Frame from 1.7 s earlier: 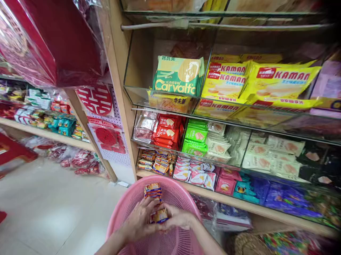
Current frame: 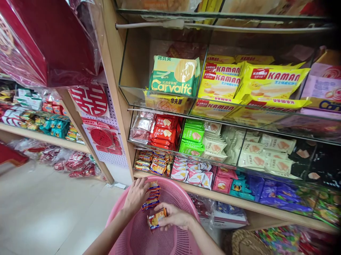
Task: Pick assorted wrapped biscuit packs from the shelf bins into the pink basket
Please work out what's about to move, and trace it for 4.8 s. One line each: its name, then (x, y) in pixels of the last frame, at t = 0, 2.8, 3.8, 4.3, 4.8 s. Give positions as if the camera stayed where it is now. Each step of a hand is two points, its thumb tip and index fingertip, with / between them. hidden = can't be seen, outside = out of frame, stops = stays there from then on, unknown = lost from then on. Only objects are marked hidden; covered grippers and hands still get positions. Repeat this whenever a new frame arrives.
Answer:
bunch of orange and blue biscuit packs: (157, 220) (158, 201) stops
left hand: (149, 190)/(152, 185) (159, 190)/(155, 176) (153, 191)/(151, 178) stops
right hand: (160, 226)/(156, 212) (170, 237)/(167, 230) (196, 159)/(194, 155) (194, 157)/(194, 152) (194, 157)/(194, 153)

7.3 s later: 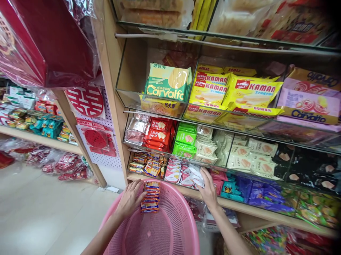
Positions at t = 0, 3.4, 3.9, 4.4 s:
bunch of pink and white biscuit packs: (196, 176) (152, 218) stops
right hand: (199, 181)/(201, 171) (152, 226)/(151, 221) (151, 227)/(149, 221) (156, 224)/(154, 214)

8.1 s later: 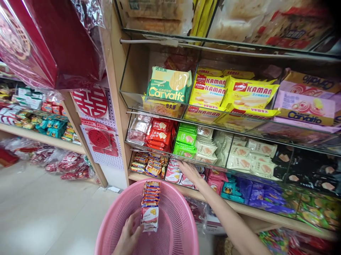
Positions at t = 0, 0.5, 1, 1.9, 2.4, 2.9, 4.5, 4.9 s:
bunch of pink and white biscuit packs: hidden (180, 172) (155, 216) (150, 211) (153, 210) stops
right hand: (182, 166)/(175, 160) (183, 174)/(176, 167) (152, 219)/(149, 203) (154, 203)/(156, 209) (157, 205)/(159, 208) (178, 182)/(175, 182) (179, 158)/(180, 154) (183, 163)/(180, 162)

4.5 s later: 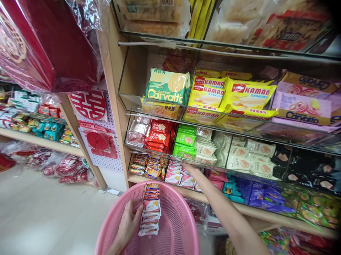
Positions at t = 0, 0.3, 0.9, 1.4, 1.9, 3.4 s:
bunch of pink and white biscuit packs: hidden hidden (178, 174) (155, 208) (152, 204) (153, 199)
left hand: (143, 205)/(140, 204) (142, 206)/(141, 204) (143, 206)/(142, 203) (144, 199)/(146, 199) (149, 197)/(150, 205) (151, 208)/(141, 197)
right hand: (179, 159)/(180, 156) (183, 165)/(180, 164) (184, 180)/(178, 169) (154, 211)/(153, 204) (158, 203)/(158, 198) (150, 208)/(149, 200)

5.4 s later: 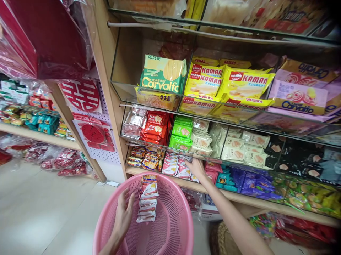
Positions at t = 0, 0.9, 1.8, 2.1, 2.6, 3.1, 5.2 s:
pink plastic basket: (144, 225) (144, 225) (144, 225) (144, 225) (144, 225) (144, 224) (155, 203)
pink and white biscuit pack: (186, 162) (157, 194) (149, 181) (150, 185) (150, 186) (150, 187) (155, 189)
left hand: (133, 194)/(131, 189) (151, 191)/(152, 179) (143, 174)/(141, 181) (142, 180)/(139, 187) (142, 182)/(140, 189) (127, 180)/(124, 187) (126, 190)/(129, 187)
right hand: (186, 159)/(187, 157) (159, 191)/(154, 192) (157, 175)/(157, 182) (159, 182)/(159, 188) (159, 184)/(160, 190) (158, 182)/(159, 189) (183, 130)/(183, 118)

